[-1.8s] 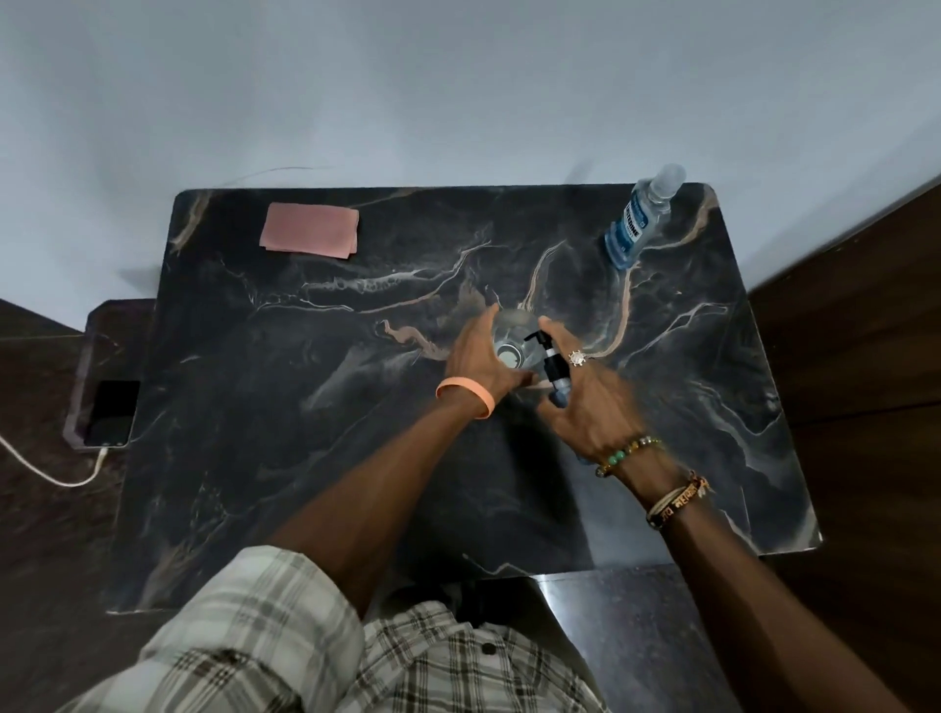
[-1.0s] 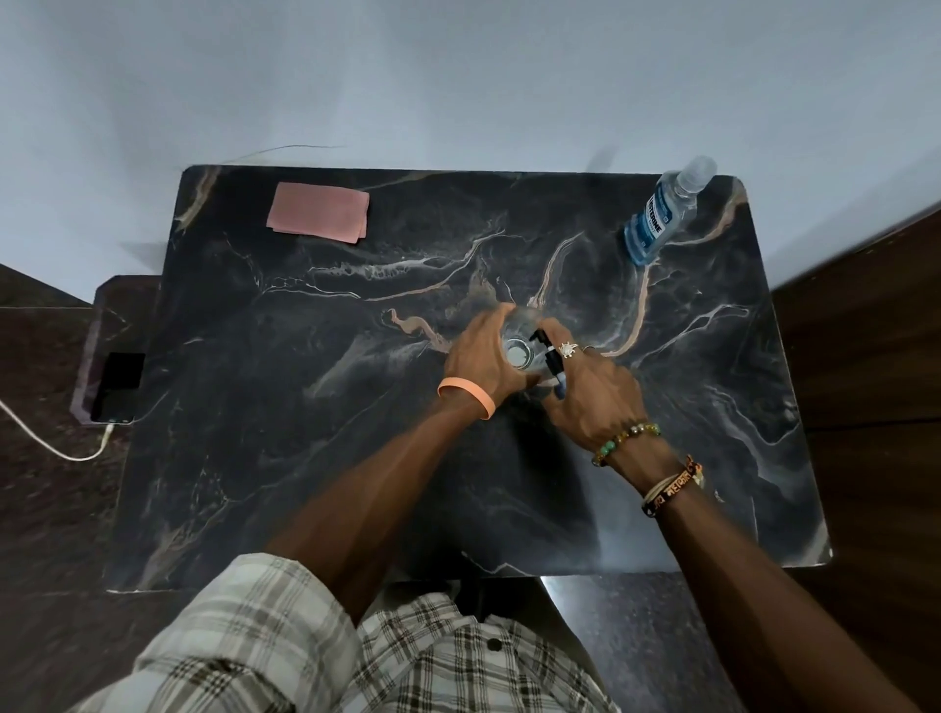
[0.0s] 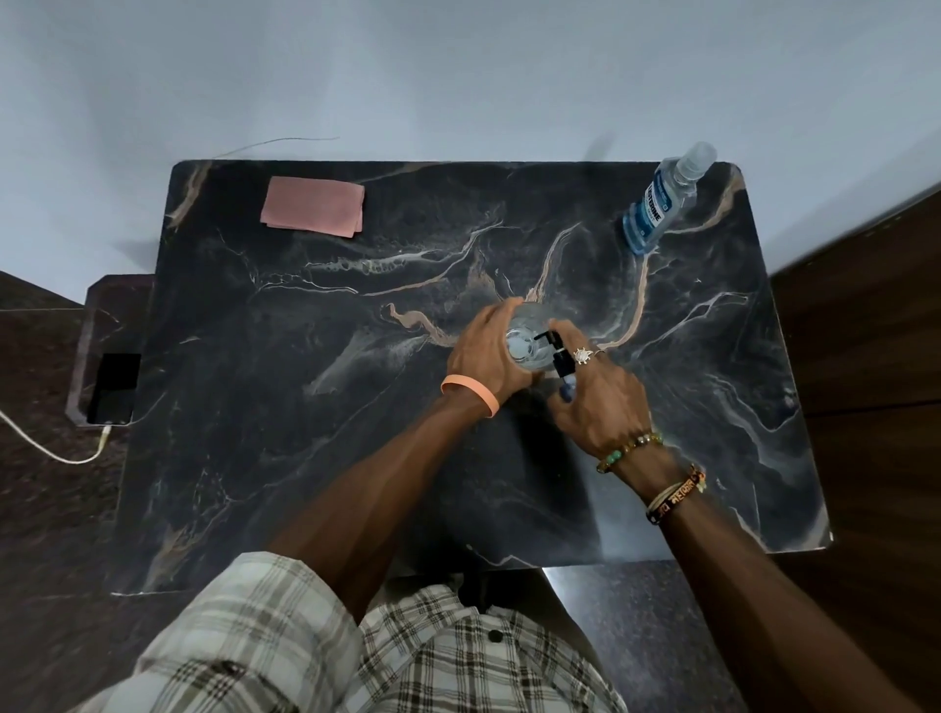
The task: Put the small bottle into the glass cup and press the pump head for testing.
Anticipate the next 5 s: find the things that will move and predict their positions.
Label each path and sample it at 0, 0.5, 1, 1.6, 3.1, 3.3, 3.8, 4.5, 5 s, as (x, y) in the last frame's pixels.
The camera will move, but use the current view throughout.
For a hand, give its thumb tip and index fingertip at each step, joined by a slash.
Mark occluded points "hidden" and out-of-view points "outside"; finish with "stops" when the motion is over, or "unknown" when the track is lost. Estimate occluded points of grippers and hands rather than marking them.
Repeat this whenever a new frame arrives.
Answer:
small blue pump bottle: (566, 378) (572, 370) (519, 363) (405, 340) (400, 195) stops
clear glass cup: (529, 337) (531, 334) (514, 329) (514, 329) (514, 329) (514, 329) (524, 334) (513, 333) (498, 330)
left hand: (548, 367)/(521, 303) (533, 373)/(494, 284) (461, 373)/(460, 332) (415, 372)/(397, 331) (386, 244)/(377, 204) (403, 273)/(413, 245) (517, 372)/(518, 313) (506, 357)/(491, 300) (500, 369)/(484, 299)
right hand: (552, 386)/(556, 317) (546, 390)/(597, 305) (487, 388)/(523, 309) (388, 369)/(409, 306) (446, 214)/(431, 164) (504, 225)/(484, 199) (546, 407)/(560, 317) (492, 354)/(525, 302) (485, 371)/(514, 317)

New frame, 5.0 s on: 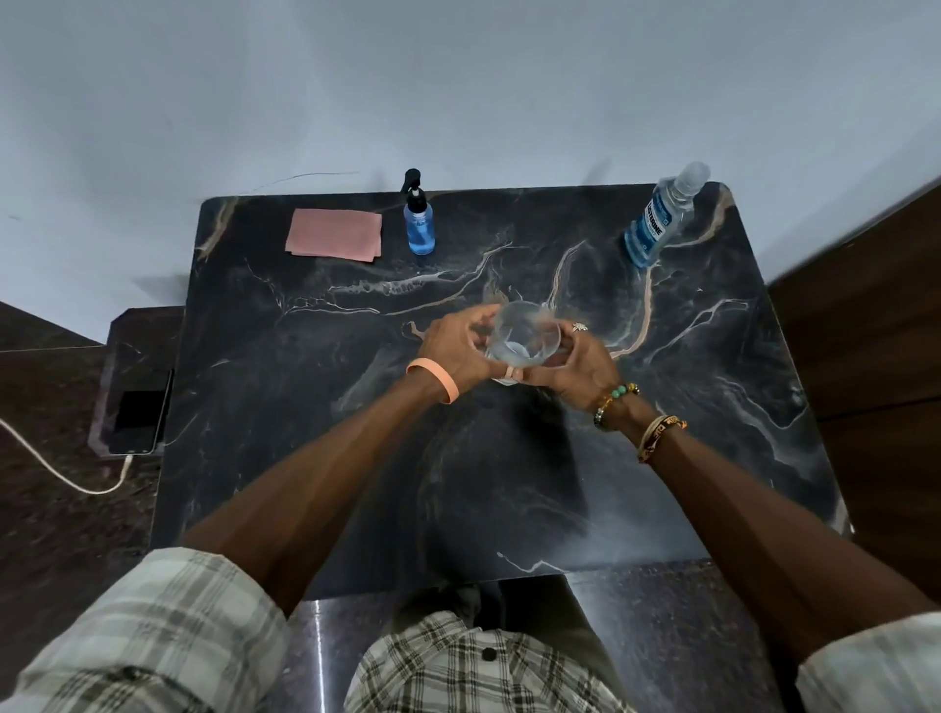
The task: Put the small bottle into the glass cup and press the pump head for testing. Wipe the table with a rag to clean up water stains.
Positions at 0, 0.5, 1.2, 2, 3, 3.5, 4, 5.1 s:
clear glass cup: (522, 337) (552, 292) (553, 204) (535, 204) (533, 214) stops
folded pink rag: (334, 234) (334, 234) (334, 234) (334, 234) (334, 234) (334, 234) (338, 231) (474, 318)
left hand: (524, 374)/(504, 311) (557, 329)/(526, 274) (557, 228)/(530, 188) (542, 228)/(514, 188) (495, 270)/(496, 247) (355, 261)/(333, 246) (340, 241)/(311, 227) (486, 384)/(486, 362)
right hand: (510, 377)/(533, 327) (541, 330)/(566, 279) (537, 238)/(558, 202) (524, 234)/(545, 201) (538, 230)/(550, 214) (392, 269)/(381, 244) (352, 273)/(350, 241) (463, 347)/(462, 347)

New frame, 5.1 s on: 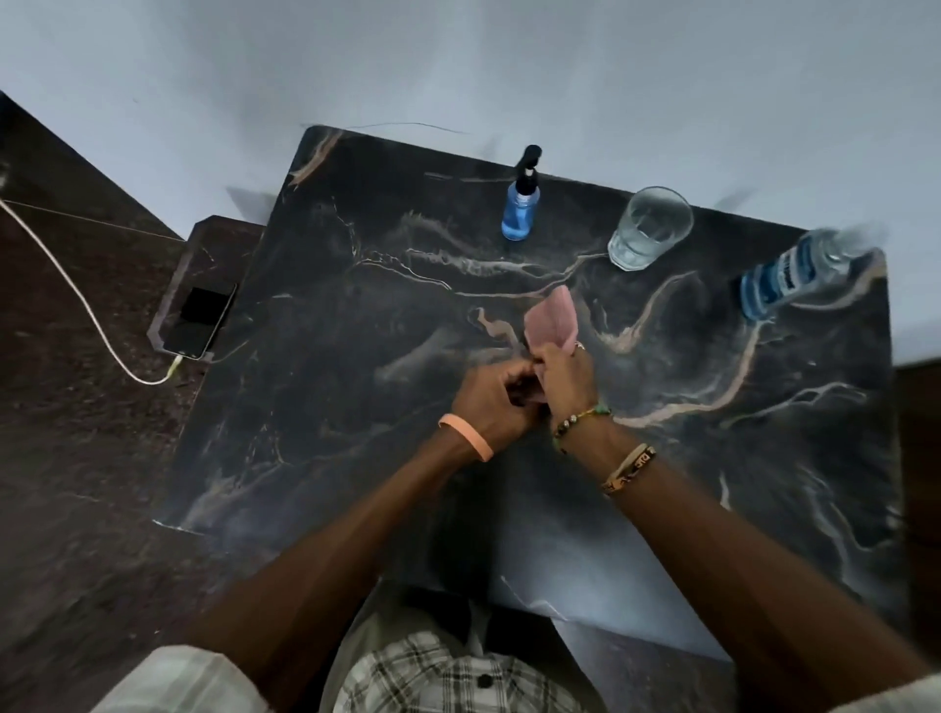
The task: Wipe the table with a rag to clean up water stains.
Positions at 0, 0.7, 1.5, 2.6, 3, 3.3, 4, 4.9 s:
folded pink rag: (551, 326) (607, 404) (583, 456) (492, 446) (468, 373) (495, 328) (416, 401) (349, 330)
left hand: (546, 403)/(553, 380) (516, 480)/(485, 413) (501, 492)/(482, 414) (453, 487)/(456, 425) (408, 430)/(383, 391) (406, 439)/(391, 392) (366, 410)/(363, 380) (313, 389)/(290, 370)
right hand: (532, 355)/(530, 354) (594, 443)/(618, 406) (580, 495)/(564, 456) (468, 477)/(449, 439) (477, 400)/(450, 364) (515, 350)/(488, 322) (400, 433)/(379, 416) (366, 345)/(338, 335)

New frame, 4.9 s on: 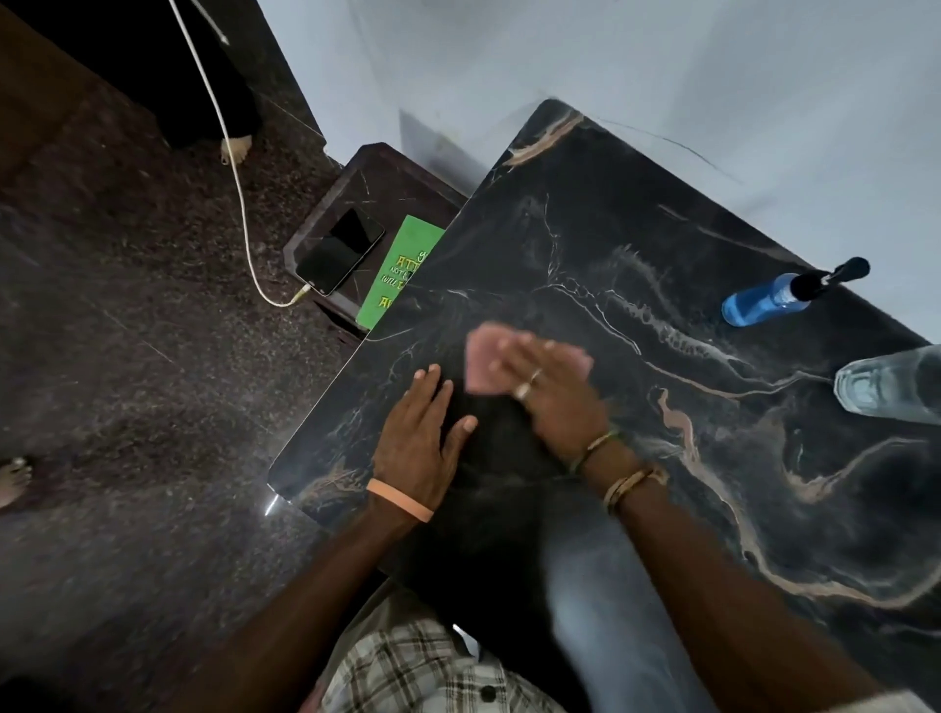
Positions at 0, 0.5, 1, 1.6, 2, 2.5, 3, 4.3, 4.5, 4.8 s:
folded pink rag: (518, 360) (672, 337) (573, 238) (502, 259) (503, 366) (429, 409) (491, 484) (713, 608) (638, 616) (728, 624)
left hand: (467, 418)/(443, 381) (475, 435)/(443, 389) (474, 431)/(444, 387) (456, 401)/(432, 366) (430, 423)/(413, 391) (377, 446)/(378, 423) (456, 466)/(438, 430) (582, 602)/(546, 539) (614, 630)/(571, 556) (687, 667)/(656, 591)
right hand: (529, 383)/(503, 360) (677, 380)/(662, 332) (600, 271)/(569, 239) (513, 290)/(484, 250) (527, 399)/(490, 368) (431, 445)/(391, 418) (458, 530)/(440, 495) (708, 662)/(696, 614) (621, 666)/(614, 621) (709, 667)/(708, 632)

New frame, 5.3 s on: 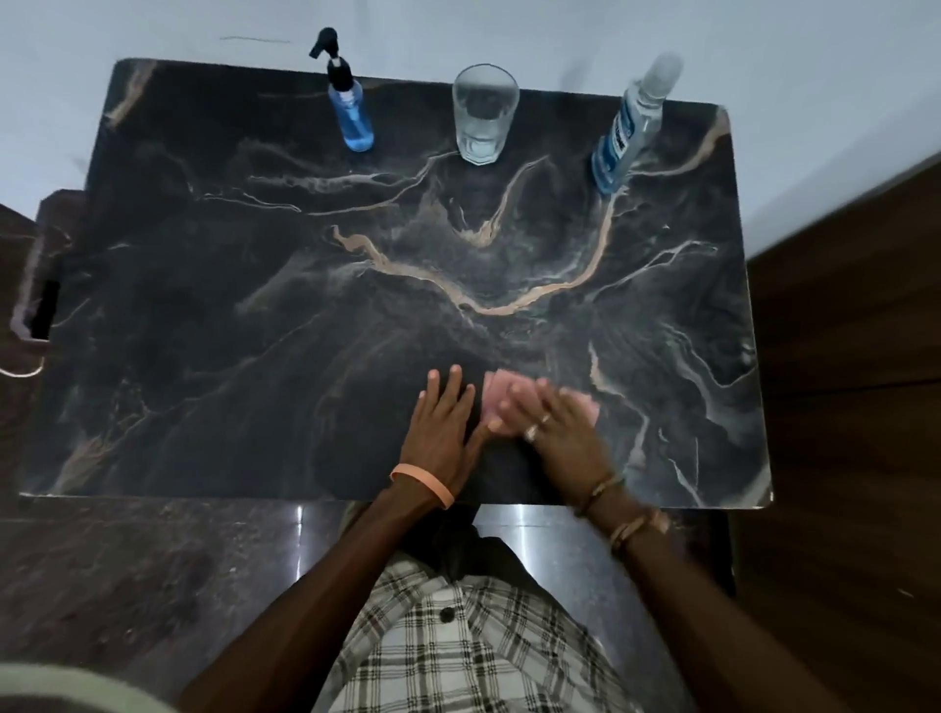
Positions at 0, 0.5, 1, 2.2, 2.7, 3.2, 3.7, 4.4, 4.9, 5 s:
folded pink rag: (532, 401) (564, 350) (601, 344) (457, 275) (305, 234) (224, 206) (293, 265) (241, 234) (398, 232) (436, 232)
left hand: (491, 417)/(468, 381) (490, 421)/(461, 378) (498, 430)/(463, 379) (428, 290)/(432, 271) (261, 249)/(267, 242) (167, 231)/(173, 224) (185, 276)/(197, 273) (195, 256)/(200, 250) (271, 302)/(276, 299) (280, 305)/(284, 301)
right hand: (531, 430)/(510, 404) (566, 379)/(545, 352) (609, 374)/(586, 341) (439, 306)/(431, 284) (295, 270)/(279, 251) (217, 233)/(207, 227) (304, 283)/(287, 278) (230, 256)/(213, 255) (418, 266)/(382, 251) (445, 266)/(419, 245)

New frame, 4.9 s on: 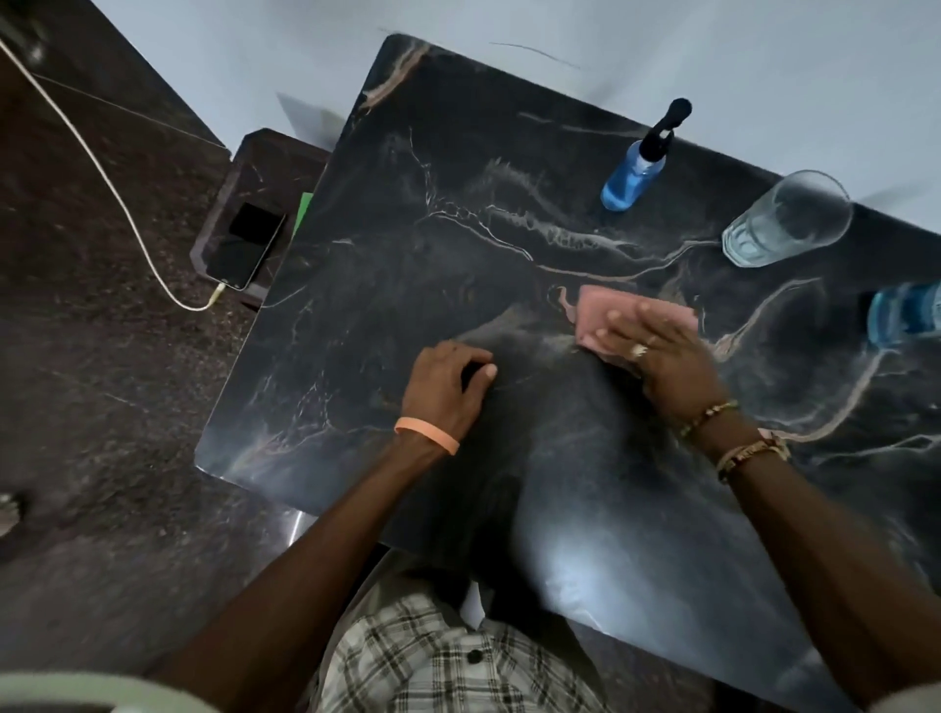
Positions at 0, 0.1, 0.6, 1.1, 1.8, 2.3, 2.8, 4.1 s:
folded pink rag: (632, 320) (677, 336) (610, 448) (763, 486) (858, 501) outside outside (939, 627)
left hand: (488, 363)/(488, 357) (497, 371)/(498, 363) (574, 408)/(554, 373) (727, 444)/(717, 426) (816, 454)/(842, 411) outside outside (924, 595)/outside
right hand: (640, 363)/(606, 333) (673, 376)/(648, 340) (629, 443)/(615, 401) (796, 491)/(771, 476) (921, 531)/(903, 513) outside outside outside

